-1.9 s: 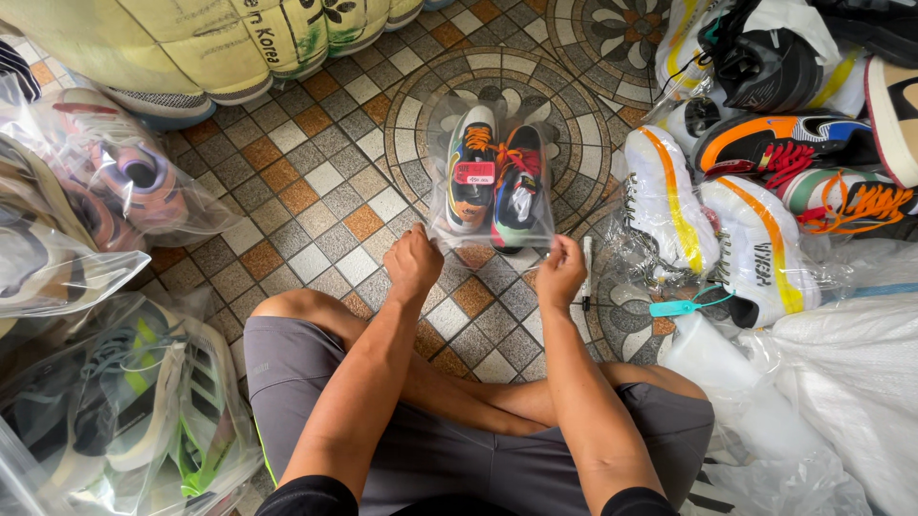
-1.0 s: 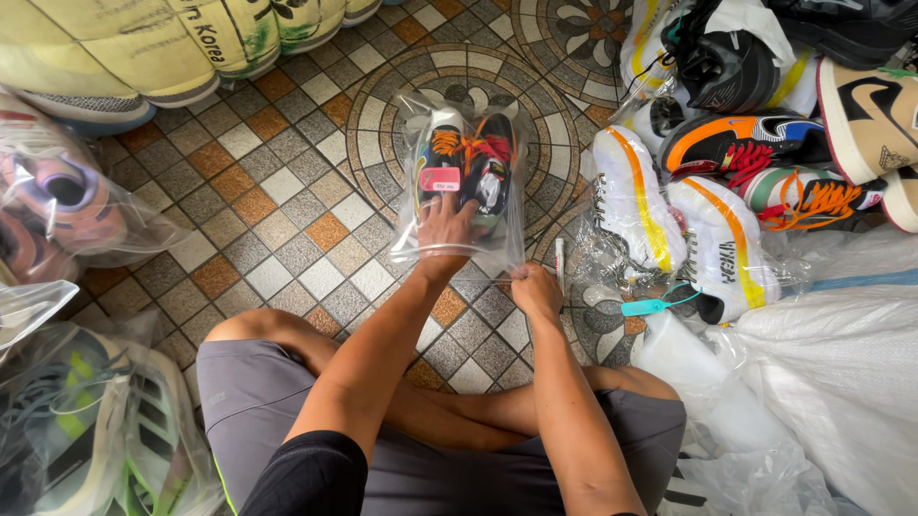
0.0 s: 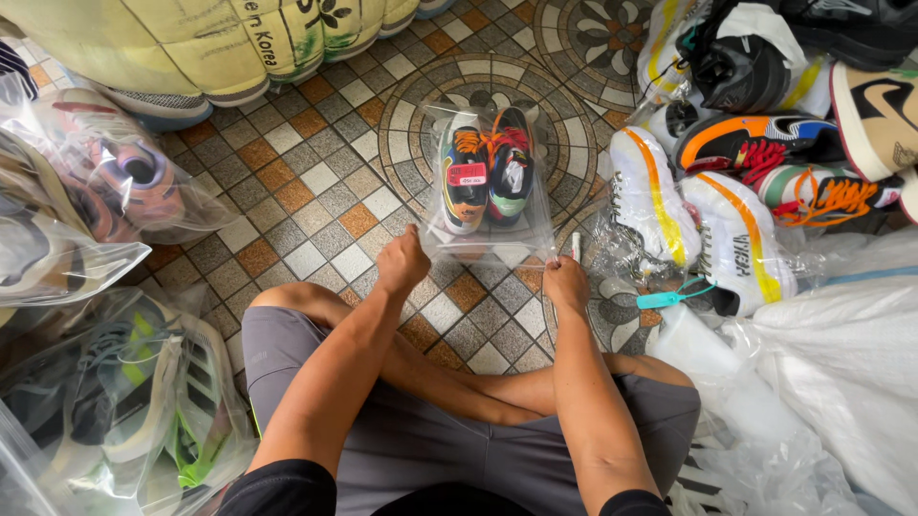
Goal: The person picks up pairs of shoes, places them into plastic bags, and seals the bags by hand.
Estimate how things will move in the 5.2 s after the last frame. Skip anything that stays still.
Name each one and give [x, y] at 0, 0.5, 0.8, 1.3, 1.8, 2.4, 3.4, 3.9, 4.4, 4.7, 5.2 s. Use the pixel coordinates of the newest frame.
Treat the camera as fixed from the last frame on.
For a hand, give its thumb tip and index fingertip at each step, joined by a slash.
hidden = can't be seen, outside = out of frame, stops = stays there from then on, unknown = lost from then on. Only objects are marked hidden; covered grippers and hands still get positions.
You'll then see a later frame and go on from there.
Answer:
left hand: [424, 253]/[419, 238] [416, 291]/[413, 292] [526, 292]/[527, 308] [518, 279]/[519, 287] [525, 274]/[526, 282] [520, 271]/[520, 280] [521, 271]/[520, 278] [519, 268]/[520, 278] [515, 270]/[515, 278] stops
right hand: [549, 263]/[547, 268] [557, 280]/[553, 277] [540, 277]/[540, 275] [534, 276]/[532, 280] [528, 278]/[528, 283] [533, 275]/[533, 279] [524, 272]/[523, 275] [525, 274]/[526, 276] [526, 274]/[528, 278] [524, 272]/[526, 285] [519, 273]/[523, 285]

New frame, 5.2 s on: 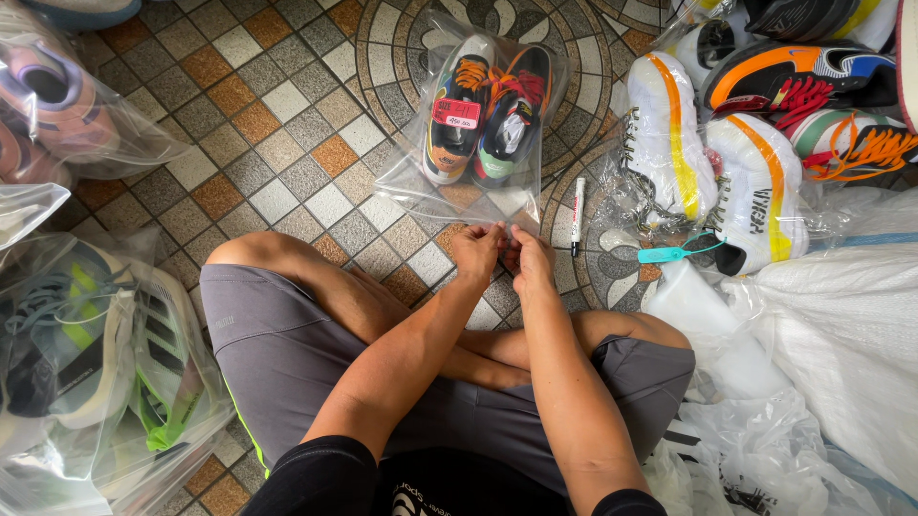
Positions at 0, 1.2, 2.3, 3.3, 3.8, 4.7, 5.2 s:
left hand: [502, 221]/[503, 231] [486, 211]/[488, 221] [472, 204]/[473, 216] [497, 217]/[495, 226] [495, 214]/[492, 227] [495, 213]/[495, 222] [487, 211]/[488, 221]
right hand: [508, 222]/[512, 235] [511, 219]/[517, 232] [526, 213]/[524, 228] [518, 210]/[518, 224] [514, 212]/[514, 225] [516, 216]/[517, 225] [542, 217]/[540, 225]

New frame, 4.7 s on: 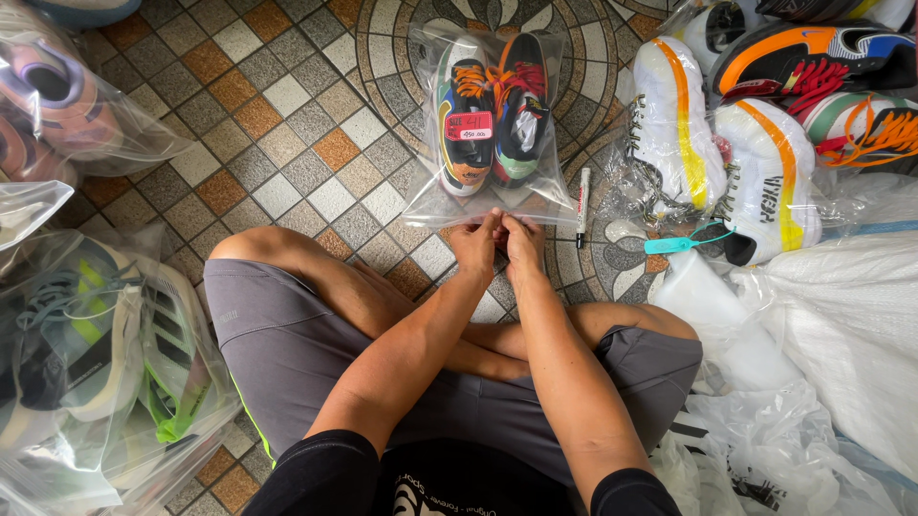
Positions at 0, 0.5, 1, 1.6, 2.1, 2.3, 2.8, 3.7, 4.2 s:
left hand: [499, 207]/[499, 217] [490, 206]/[492, 215] [485, 206]/[489, 217] [479, 202]/[485, 213] stops
right hand: [520, 210]/[522, 219] [547, 211]/[545, 219] [561, 204]/[559, 213] [516, 202]/[516, 210] [511, 201]/[508, 212] [510, 202]/[507, 212] [509, 202]/[507, 212] stops

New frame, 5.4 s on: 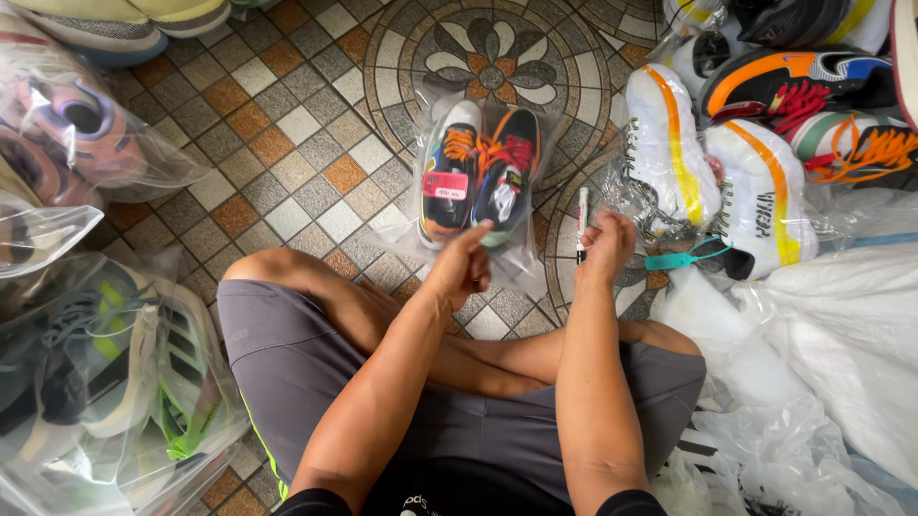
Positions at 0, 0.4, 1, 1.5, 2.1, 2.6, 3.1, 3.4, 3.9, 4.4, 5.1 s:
clear zip bag with multicolored sneakers: [478, 179] [481, 201] [492, 193] [489, 200] [492, 206] [487, 199] [492, 199] [489, 198] [489, 200] [496, 199] [498, 191]
left hand: [487, 220]/[475, 257] [478, 163]/[451, 126] [498, 189]/[481, 151] [489, 191]/[482, 162] [482, 185]/[492, 160] [480, 177]/[478, 152] [438, 188]/[434, 217] [454, 189]/[458, 234] [453, 179]/[442, 190] [476, 202]/[451, 193] [368, 193]/[421, 196]
right hand: [598, 216]/[606, 215] [521, 199]/[551, 168] [488, 206]/[508, 177] [489, 204]/[503, 181] [491, 183]/[495, 167] [495, 174]/[497, 161] [446, 217]/[468, 170] [446, 213]/[465, 167] [537, 187]/[560, 172] [528, 219]/[536, 222] [523, 219]/[497, 224]

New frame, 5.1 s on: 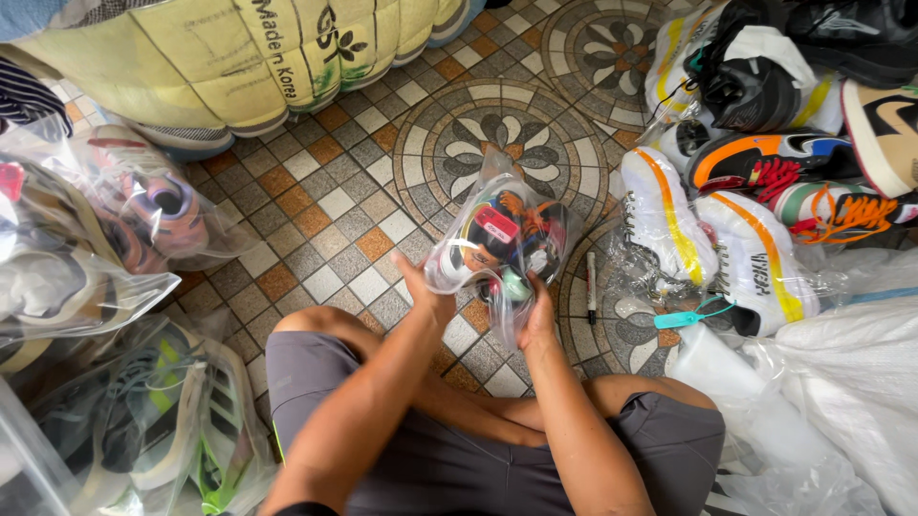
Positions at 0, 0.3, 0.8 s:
left hand: [392, 249]/[436, 252] [412, 277]/[435, 286] [463, 254]/[447, 285]
right hand: [525, 271]/[503, 277] [508, 277]/[492, 286] [504, 282]/[491, 287]

